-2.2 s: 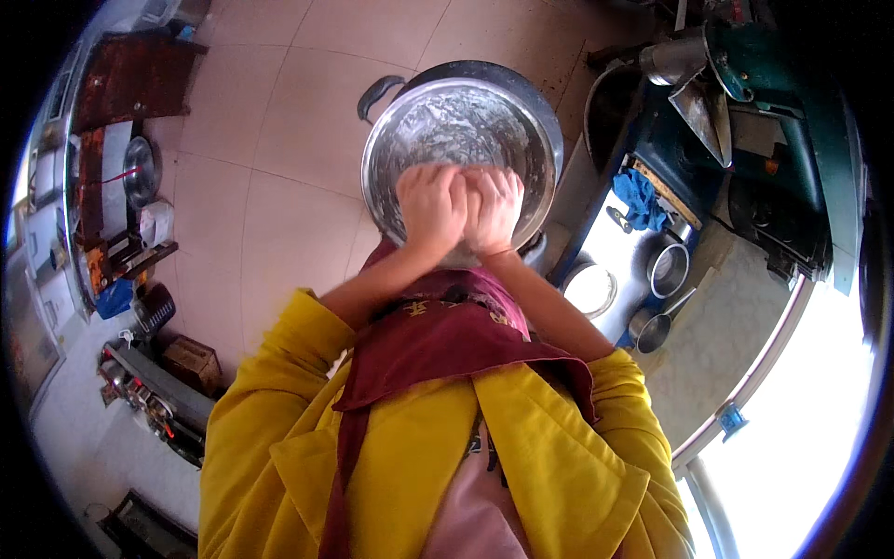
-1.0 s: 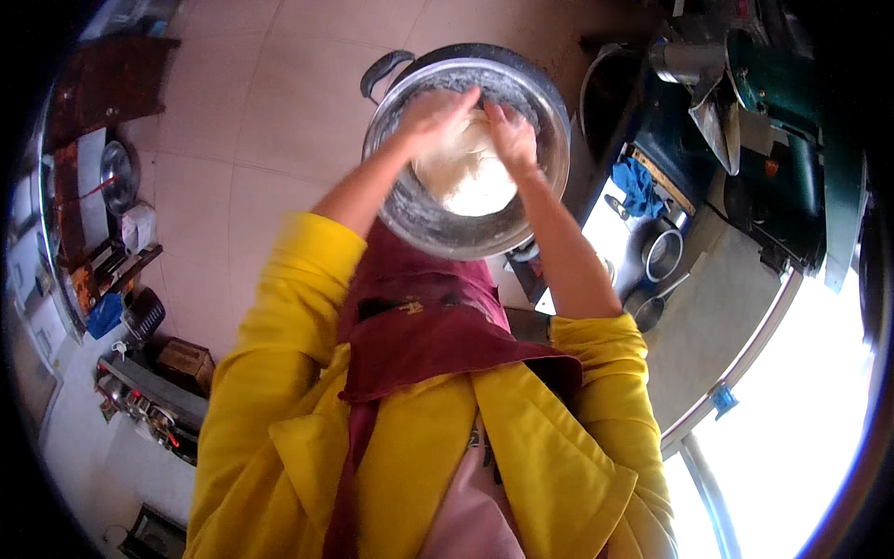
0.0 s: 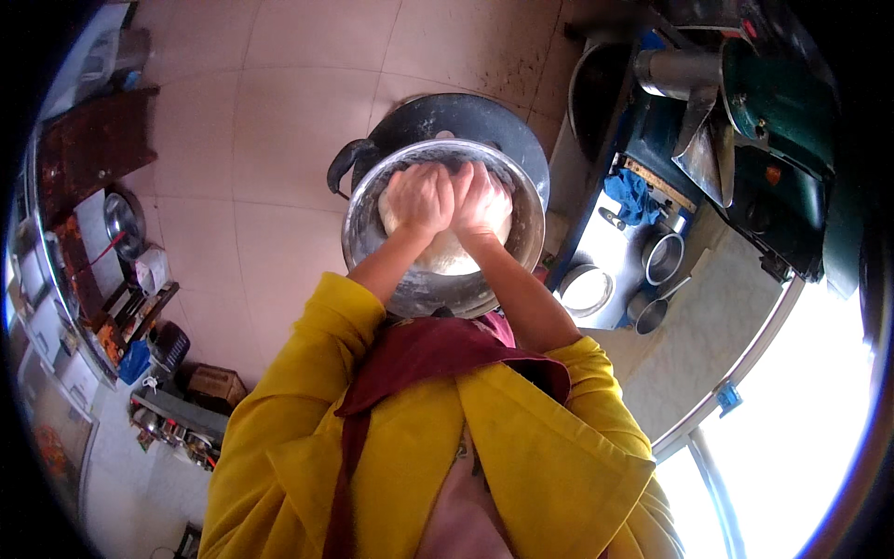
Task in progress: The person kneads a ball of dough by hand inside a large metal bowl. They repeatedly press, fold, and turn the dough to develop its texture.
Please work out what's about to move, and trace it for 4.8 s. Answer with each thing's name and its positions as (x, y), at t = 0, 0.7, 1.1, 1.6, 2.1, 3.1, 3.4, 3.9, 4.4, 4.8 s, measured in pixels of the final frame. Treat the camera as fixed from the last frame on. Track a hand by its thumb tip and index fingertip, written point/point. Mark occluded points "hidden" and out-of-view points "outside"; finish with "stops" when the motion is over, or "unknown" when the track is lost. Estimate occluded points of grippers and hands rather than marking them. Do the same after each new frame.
ball of white dough: (446, 231) (439, 271) (437, 259) (443, 226) (478, 237) (441, 296) (436, 261) (447, 219) (435, 285) (435, 254)
large steel bowl with black handles: (444, 229) (445, 227) (446, 226) (444, 225) (464, 229) (456, 248) (454, 247) (454, 227) (450, 254) (447, 252)
left hand: (445, 175)/(441, 180) (449, 228)/(435, 220) (439, 223)/(440, 217) (447, 178)/(440, 182) (457, 223)/(439, 214) (460, 249)/(462, 240) (448, 218)/(455, 207) (459, 156)/(451, 159) (458, 263)/(453, 254) (451, 219)/(448, 216)
right hand: (459, 166)/(464, 178) (449, 230)/(460, 225) (447, 226)/(457, 220) (459, 173)/(466, 184) (502, 154)/(484, 152) (456, 256)/(462, 245) (449, 221)/(461, 215) (472, 158)/(472, 165) (448, 255)/(455, 246) (456, 216)/(459, 214)

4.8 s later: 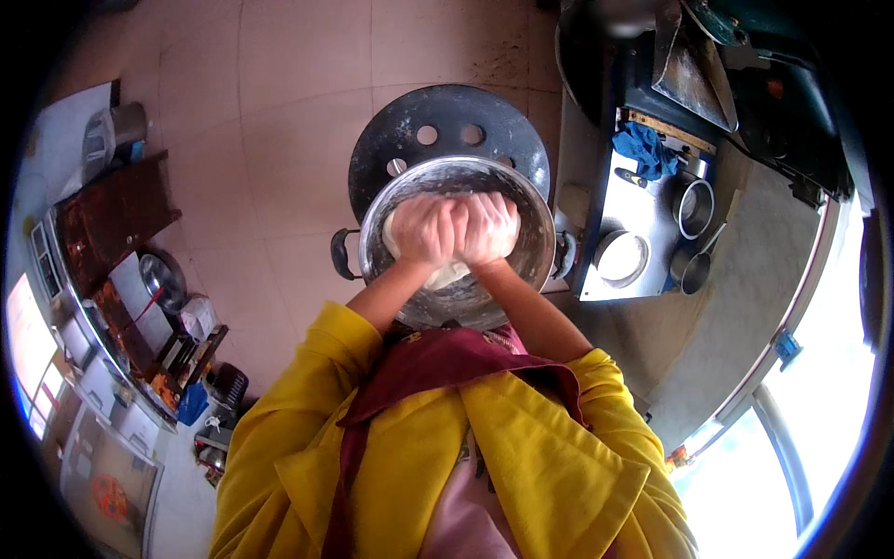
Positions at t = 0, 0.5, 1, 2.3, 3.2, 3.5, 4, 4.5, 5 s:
ball of white dough: (444, 249) (450, 218) (454, 272) (470, 230) (469, 279) (457, 262) (455, 232) (458, 293) (443, 264)
large steel bowl with black handles: (457, 245) (455, 221) (455, 228) (468, 223) (471, 239) (470, 244) (465, 220) (459, 253) (459, 251)
left hand: (452, 211)/(450, 208) (452, 157)/(440, 172) (448, 236)/(449, 229) (475, 259)/(427, 217) (476, 239)/(472, 226) (468, 193)/(466, 189) (457, 143)/(456, 154) (453, 239)/(452, 233) (447, 201)/(447, 198)
right hand: (457, 206)/(461, 204) (458, 160)/(467, 168) (452, 242)/(456, 241) (484, 169)/(512, 164) (469, 250)/(469, 240) (462, 205)/(468, 194) (466, 153)/(473, 155) (455, 255)/(455, 242) (457, 211)/(456, 206)

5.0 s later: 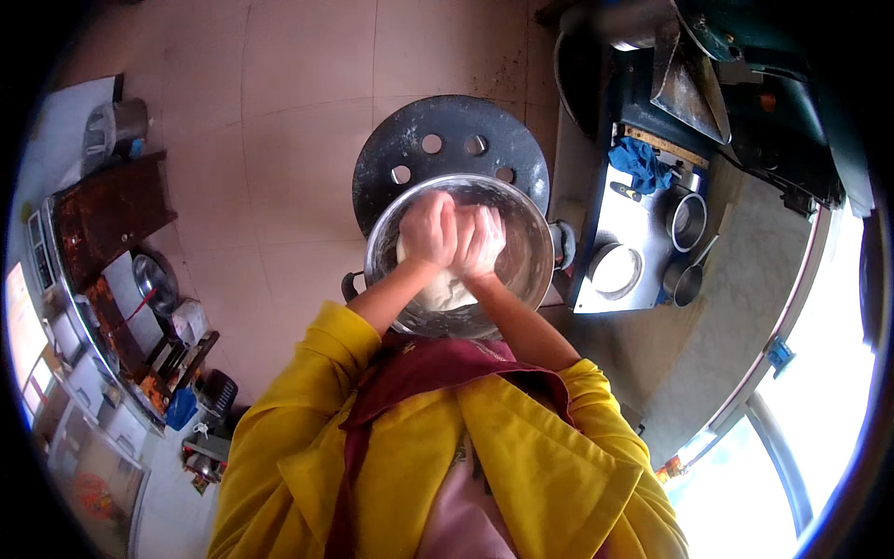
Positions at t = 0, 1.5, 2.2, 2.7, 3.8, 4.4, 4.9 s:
ball of white dough: (444, 271) (450, 249) (452, 283) (447, 254) (452, 267) (455, 228) (450, 197)
large steel bowl with black handles: (460, 259) (460, 245) (460, 235) (459, 239) (460, 229) (460, 225) (451, 209)
left hand: (449, 209)/(450, 206) (446, 191)/(447, 192) (456, 240)/(451, 234) (446, 213)/(449, 209) (452, 239)/(451, 227) (457, 167)/(448, 177) (403, 165)/(402, 165)
right hand: (459, 219)/(458, 214) (467, 194)/(465, 198) (455, 247)/(464, 241) (466, 214)/(464, 212) (454, 241)/(462, 234) (473, 168)/(472, 173) (493, 134)/(478, 151)

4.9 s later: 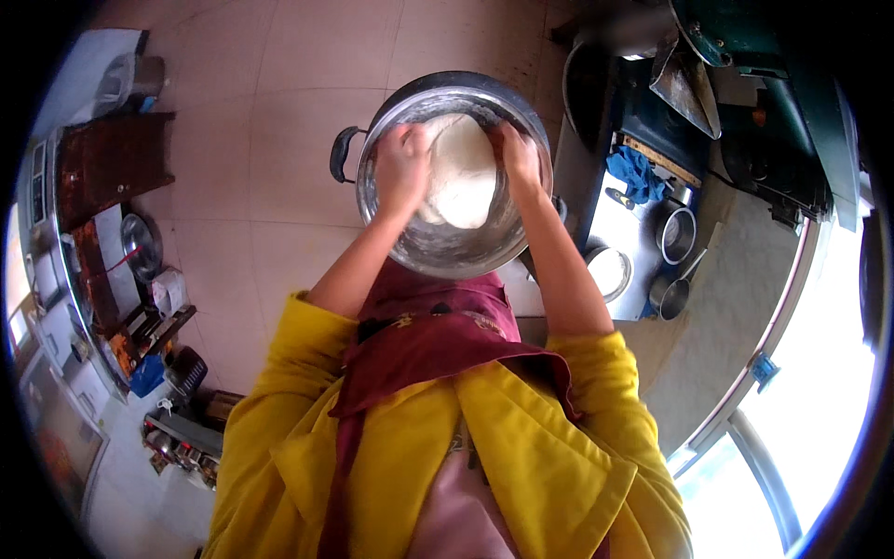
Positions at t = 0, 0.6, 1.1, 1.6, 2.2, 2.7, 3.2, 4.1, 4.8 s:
ball of white dough: (457, 170) (464, 253) (453, 188) (460, 177) (454, 213) (458, 185) (456, 216) (447, 189) (455, 165)
large steel bowl with black handles: (455, 182) (459, 183) (458, 180) (458, 174) (458, 175) (459, 181) (459, 170) (455, 184) (460, 155)
left hand: (420, 128)/(416, 132) (455, 207)/(451, 205) (444, 149)/(450, 152) (447, 106)/(442, 123) (449, 181)/(449, 173) (458, 126)/(452, 137) (456, 173)/(445, 178) (467, 139)/(460, 138) (409, 92)/(437, 116)
right hand: (503, 120)/(487, 136) (467, 227)/(464, 212) (458, 165)/(461, 157) (468, 114)/(468, 121) (461, 190)/(466, 181) (476, 128)/(479, 140) (464, 175)/(476, 173) (481, 129)/(482, 141) (441, 98)/(441, 107)

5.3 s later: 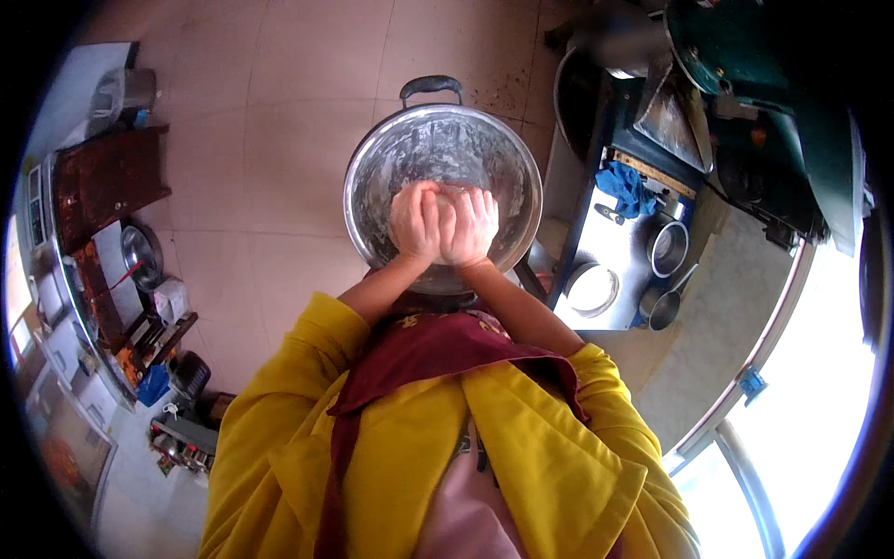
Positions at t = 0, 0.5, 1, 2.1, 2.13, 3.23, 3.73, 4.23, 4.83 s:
ball of white dough: (443, 235) (442, 211) (448, 240) (442, 219) (440, 226) (437, 219) (435, 265) (432, 242) (437, 232)
large steel bowl with black handles: (443, 200) (442, 201) (443, 201) (435, 203) (436, 203) (434, 213) (434, 216) (431, 221) (432, 201)
left hand: (432, 195)/(435, 190) (443, 142)/(438, 149) (452, 194)/(446, 208) (438, 163)/(437, 173) (439, 171)/(435, 181) (430, 150)/(430, 153) (431, 236)/(429, 223) (429, 209)/(435, 198) (431, 189)/(426, 184)
right hand: (443, 207)/(447, 190) (453, 151)/(455, 154) (453, 200)/(464, 200) (446, 166)/(454, 162) (443, 178)/(453, 172) (452, 149)/(455, 159) (449, 226)/(455, 225) (452, 192)/(455, 191) (443, 181)/(447, 184)

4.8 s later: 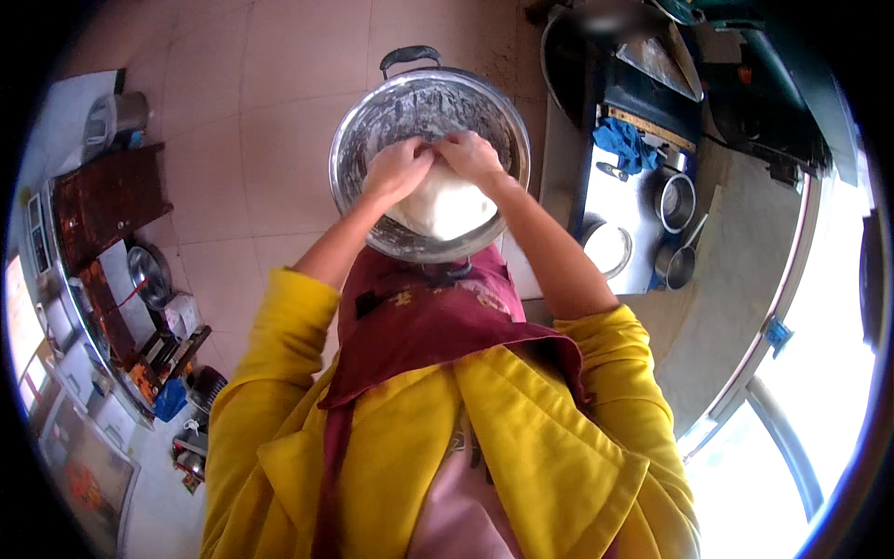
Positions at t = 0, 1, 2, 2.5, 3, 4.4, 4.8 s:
ball of white dough: (439, 197) (435, 188) (436, 184) (441, 221) (444, 198) (441, 197) (434, 236)
large steel bowl with black handles: (430, 166) (431, 179) (434, 168) (446, 179) stops
left hand: (428, 152)/(422, 150) (429, 132)/(429, 130) (412, 103)/(413, 136) (424, 184)/(424, 179) (430, 130)/(428, 137) (423, 129)/(421, 135) (419, 177)/(415, 185)
right hand: (439, 146)/(444, 150) (438, 129)/(440, 124) (425, 110)/(429, 124) (434, 194)/(434, 183) (443, 135)/(448, 143) (437, 128)/(438, 136) (426, 189)/(440, 183)

